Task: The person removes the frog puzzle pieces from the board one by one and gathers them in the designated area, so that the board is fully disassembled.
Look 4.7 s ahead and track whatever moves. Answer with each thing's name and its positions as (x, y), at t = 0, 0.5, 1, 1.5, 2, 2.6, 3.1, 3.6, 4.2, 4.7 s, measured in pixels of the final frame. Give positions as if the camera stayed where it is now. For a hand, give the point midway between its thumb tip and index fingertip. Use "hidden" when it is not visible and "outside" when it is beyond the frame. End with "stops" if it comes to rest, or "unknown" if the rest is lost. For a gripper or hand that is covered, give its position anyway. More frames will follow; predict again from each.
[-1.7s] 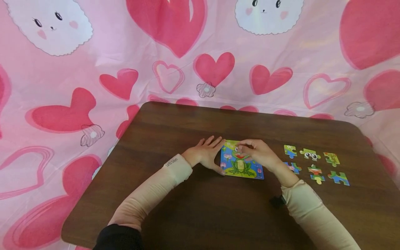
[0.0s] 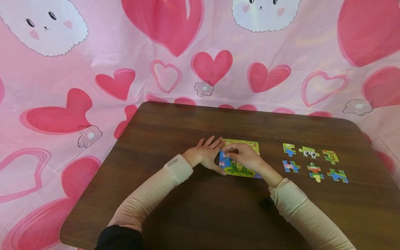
blue and green corner puzzle piece with frog's left-side leg: (227, 166) (226, 166) (227, 165) (230, 161) (250, 159) (276, 163) (298, 175) (298, 183) (295, 185) (295, 185)
right hand: (225, 154) (226, 154) (225, 156) (229, 154) (246, 151) (276, 154) (299, 166) (300, 175) (303, 169) unknown

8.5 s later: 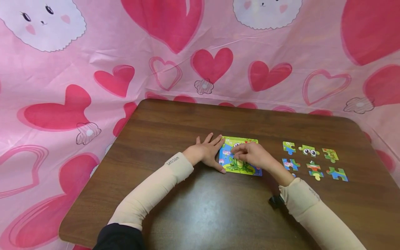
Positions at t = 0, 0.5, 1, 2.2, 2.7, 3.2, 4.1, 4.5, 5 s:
green frog belly puzzle piece: (239, 164) (239, 164) (240, 162) (262, 158) (291, 164) (315, 174) (324, 189) (324, 190) (320, 190)
right hand: (234, 156) (235, 157) (235, 159) (259, 151) (289, 155) (311, 166) (323, 180) (322, 181) (323, 177)

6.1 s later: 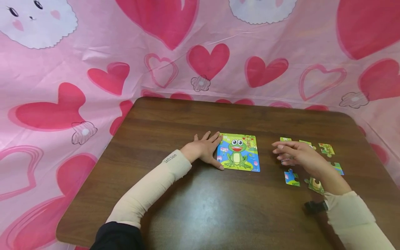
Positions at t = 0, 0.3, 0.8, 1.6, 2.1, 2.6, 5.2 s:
blue corner puzzle piece with frog's right-side leg and lotus: (252, 165) (252, 165) (252, 165) (252, 163) (252, 162) (253, 160) (345, 186)
right hand: (278, 147) (264, 150) (255, 155) (252, 153) (252, 155) (254, 154) (348, 183)

